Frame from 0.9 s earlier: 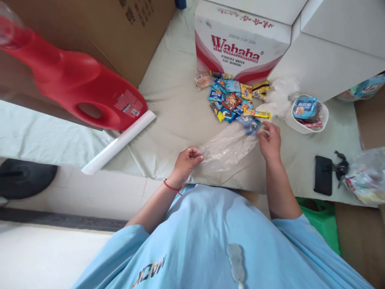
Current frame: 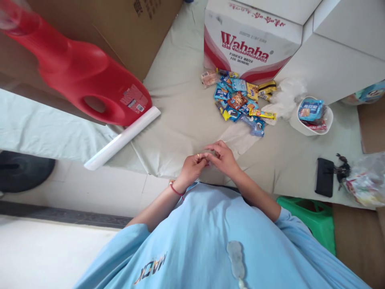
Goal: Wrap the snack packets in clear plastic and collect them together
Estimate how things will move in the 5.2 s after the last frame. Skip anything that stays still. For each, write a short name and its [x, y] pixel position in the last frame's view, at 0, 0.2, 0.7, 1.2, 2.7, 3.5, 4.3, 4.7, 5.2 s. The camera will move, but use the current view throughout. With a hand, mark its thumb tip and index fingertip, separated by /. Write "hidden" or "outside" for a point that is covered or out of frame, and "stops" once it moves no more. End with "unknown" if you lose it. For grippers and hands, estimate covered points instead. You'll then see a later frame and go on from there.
clear plastic sheet: [236, 141] [231, 143] [233, 146] [227, 154] [228, 134] [217, 156] stops
blue snack packet: [250, 121] [250, 121] [250, 121] [250, 121] [250, 121] [250, 121] [251, 128] [223, 146] [227, 144]
left hand: [211, 158]/[212, 162] [209, 156]/[210, 157] [208, 161]/[212, 163] [203, 157]/[206, 156] [220, 141]/[216, 144] [179, 141]/[180, 139] [210, 149]/[213, 137] [210, 148]/[213, 137] [204, 147]/[208, 135]
right hand: [206, 154]/[205, 149] [216, 148]/[214, 151] [209, 155]/[202, 152] [210, 149]/[209, 148] [268, 127]/[262, 129] [265, 141]/[261, 140] [259, 127]/[256, 131] [222, 152]/[219, 139] [229, 150]/[224, 138]

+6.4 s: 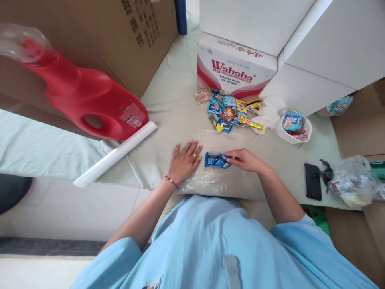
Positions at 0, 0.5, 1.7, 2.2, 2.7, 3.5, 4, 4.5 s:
clear plastic sheet: [214, 169] [214, 169] [214, 164] [211, 157] [210, 155] [208, 157] [211, 154] [212, 156]
blue snack packet: [223, 161] [211, 158] [215, 160] [215, 160] [212, 158] [210, 160] [213, 159] [214, 158]
left hand: [200, 158]/[204, 146] [200, 158]/[204, 147] [190, 181]/[193, 174] [188, 158]/[192, 159] [195, 158]/[197, 158] [184, 140]/[181, 138] [209, 162]/[215, 158] [211, 161]/[215, 158]
right hand: [226, 160]/[220, 158] [214, 166]/[210, 152] [232, 178]/[227, 179] [226, 157]/[223, 158] [226, 158]/[216, 156] [224, 157]/[215, 158] [228, 156]/[223, 159] [222, 148]/[222, 149]

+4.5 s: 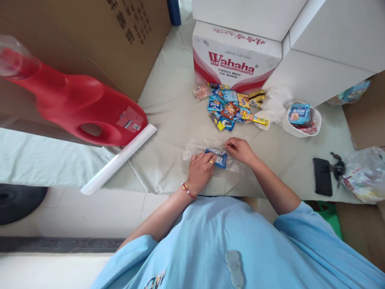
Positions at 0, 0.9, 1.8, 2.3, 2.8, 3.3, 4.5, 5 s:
clear plastic sheet: [215, 155] [219, 157] [214, 155] [212, 155] [205, 155] [205, 157] [222, 155] [224, 156]
left hand: [214, 161]/[218, 158] [214, 159]/[218, 155] [205, 153]/[200, 146] [213, 145]/[220, 136] [173, 133]/[178, 142] [193, 155]/[193, 155] [216, 164]/[221, 154] [220, 164]/[226, 158]
right hand: [225, 146]/[225, 148] [221, 141]/[224, 142] [222, 165]/[208, 162] [221, 164]/[208, 163] [222, 163]/[209, 162] [220, 162]/[208, 162] [236, 152]/[231, 149] [235, 150]/[232, 149]

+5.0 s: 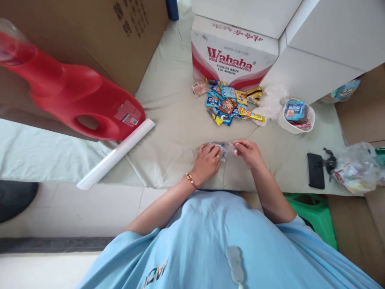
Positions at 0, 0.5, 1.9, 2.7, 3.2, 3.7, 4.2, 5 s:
clear plastic sheet: [223, 151] [204, 152] [328, 118] [306, 112] [306, 110] [329, 125] [342, 109] [332, 121]
blue snack packet: [219, 151] [205, 152] [328, 119] [306, 113] hidden hidden hidden hidden
blue snack packet: [219, 150] [205, 152] [328, 118] [306, 112] [306, 110] [329, 125] [342, 109] [332, 121]
white tub of snacks: [297, 116] [297, 116] [297, 116] [297, 116] [293, 114] [313, 125] [325, 109] [314, 124]
left hand: [219, 159]/[224, 154] [192, 155]/[196, 143] [194, 162]/[192, 160] [193, 168]/[197, 164] stops
right hand: [233, 144]/[230, 144] [201, 155]/[200, 146] [336, 113]/[330, 107] [313, 104]/[304, 105] [299, 115]/[298, 118] [308, 138]/[309, 137] [322, 120]/[324, 121] [312, 138]/[312, 137]

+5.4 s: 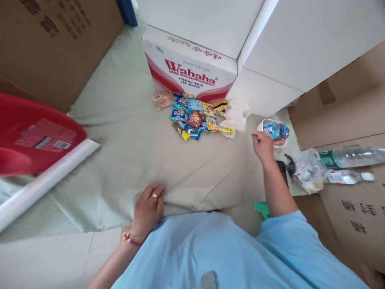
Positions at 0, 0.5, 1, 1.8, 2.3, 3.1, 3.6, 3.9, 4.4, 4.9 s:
clear plastic sheet: hidden [241, 130] [247, 129] [202, 183] [180, 179] [189, 177] [187, 182] [186, 181] [191, 175] [191, 174]
small folded plastic sheet: hidden hidden [247, 129] [205, 183] [217, 170] [219, 149] stops
left hand: [160, 194]/[166, 189] [160, 194]/[166, 190] [158, 194]/[165, 191] [201, 186]/[199, 187] [173, 189]/[175, 189] [176, 192]/[178, 194] [175, 189]/[172, 197] [178, 190]/[174, 198] [178, 194]/[180, 188] [169, 183]/[169, 187]
right hand: [254, 138]/[250, 135] [240, 139]/[239, 142] [250, 130]/[250, 136] [214, 183]/[215, 188] [221, 174]/[218, 172] [196, 184]/[200, 168] [209, 167]/[210, 170] [200, 182]/[201, 182] [184, 187]/[185, 190] [212, 172]/[212, 174]

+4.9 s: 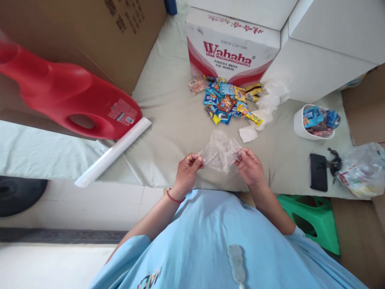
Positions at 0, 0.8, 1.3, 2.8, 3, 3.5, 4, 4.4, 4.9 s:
clear plastic sheet: [221, 153] [225, 149] [234, 150] [207, 163] [203, 161] [209, 162] [208, 160] [211, 152] [211, 152]
small folded plastic sheet: [248, 134] [248, 134] [248, 134] [248, 134] [248, 134] [248, 134] [248, 134] [254, 126] [262, 134]
left hand: [203, 157]/[201, 161] [197, 160]/[194, 160] [209, 165]/[209, 164] [178, 140]/[174, 142] [172, 131]/[165, 131] [201, 158]/[193, 155] [174, 162]/[165, 153] [184, 170]/[197, 160] [195, 158]/[195, 148]
right hand: [242, 152]/[241, 155] [253, 154]/[255, 154] [206, 165]/[207, 161] [232, 153]/[236, 154] [230, 151]/[235, 152] [229, 150]/[232, 151] [240, 143]/[242, 144] [249, 136]/[248, 133] [219, 159]/[215, 149]

